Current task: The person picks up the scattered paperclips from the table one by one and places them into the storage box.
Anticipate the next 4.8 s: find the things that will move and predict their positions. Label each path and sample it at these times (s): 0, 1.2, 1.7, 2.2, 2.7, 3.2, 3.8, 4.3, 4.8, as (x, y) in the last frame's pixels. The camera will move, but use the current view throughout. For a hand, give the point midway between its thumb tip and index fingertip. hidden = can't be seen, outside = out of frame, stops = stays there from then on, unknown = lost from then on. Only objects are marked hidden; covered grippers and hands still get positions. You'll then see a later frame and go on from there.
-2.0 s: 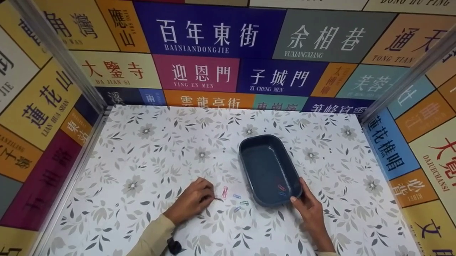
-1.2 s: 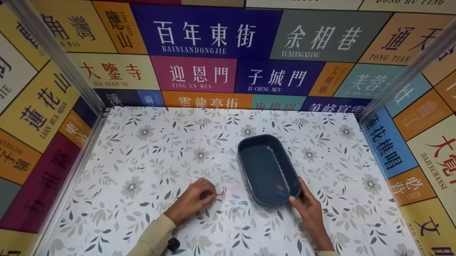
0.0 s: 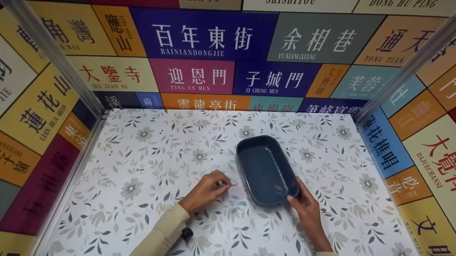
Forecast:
red paperclip: (234, 186) (257, 172) (264, 169) (266, 171) (268, 171) hidden hidden hidden hidden
left hand: (235, 183) (258, 168) (265, 166) (267, 167) (270, 165) (274, 167) (274, 170) (278, 167) (280, 168)

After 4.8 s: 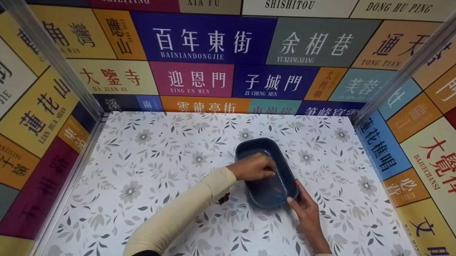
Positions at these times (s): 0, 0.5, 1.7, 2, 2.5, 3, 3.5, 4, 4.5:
left hand: (279, 171) (277, 178) (252, 193) (245, 194) (238, 195) (234, 192) (228, 190) stops

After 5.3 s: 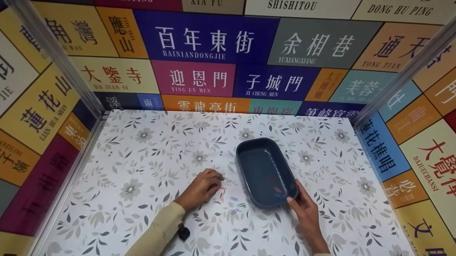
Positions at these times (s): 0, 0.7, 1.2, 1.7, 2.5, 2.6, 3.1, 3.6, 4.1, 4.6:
pink paperclip: (223, 188) (224, 187) (229, 181) (243, 174) (258, 171) (260, 173) (267, 175) (270, 176) (269, 178) (267, 178)
left hand: (224, 185) (225, 184) (232, 176) (246, 171) (259, 168) (261, 169) (268, 171) (272, 172) stops

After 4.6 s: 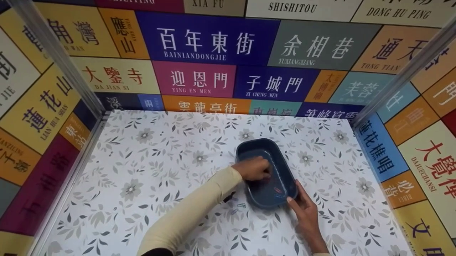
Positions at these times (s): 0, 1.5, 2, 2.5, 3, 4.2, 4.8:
left hand: (273, 174) (269, 176) (262, 180) (255, 184) (249, 188) (241, 195) (236, 195)

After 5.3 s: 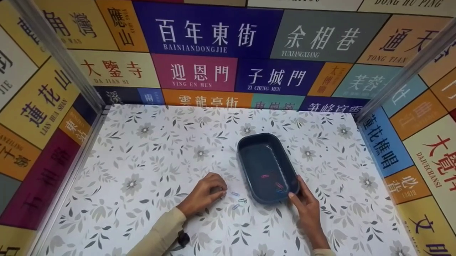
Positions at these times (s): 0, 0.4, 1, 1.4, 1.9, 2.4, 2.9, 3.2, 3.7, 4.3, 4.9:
pink paperclip: (223, 196) (223, 196) (223, 196) (224, 195) (224, 195) (224, 195) (226, 194) (229, 191) (235, 188) (244, 183) (255, 176)
left hand: (230, 188) (229, 189) (228, 190) (227, 190) (226, 191) (227, 192) (228, 191) (231, 189) (237, 184) (247, 180) (256, 173)

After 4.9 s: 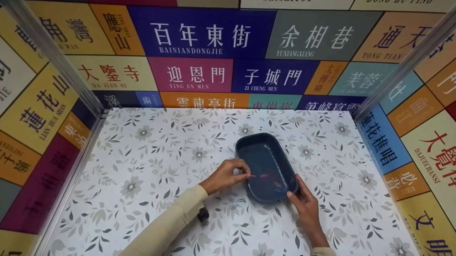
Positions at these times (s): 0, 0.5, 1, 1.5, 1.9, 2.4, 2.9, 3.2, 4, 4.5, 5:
pink paperclip: (253, 176) (252, 170) (256, 164) (264, 169) (267, 171) (270, 171) (273, 172) (273, 170) (270, 163) stops
left hand: (254, 173) (254, 166) (258, 161) (265, 164) (269, 167) (272, 166) (275, 167) (275, 166) (273, 157) (270, 158) (277, 153)

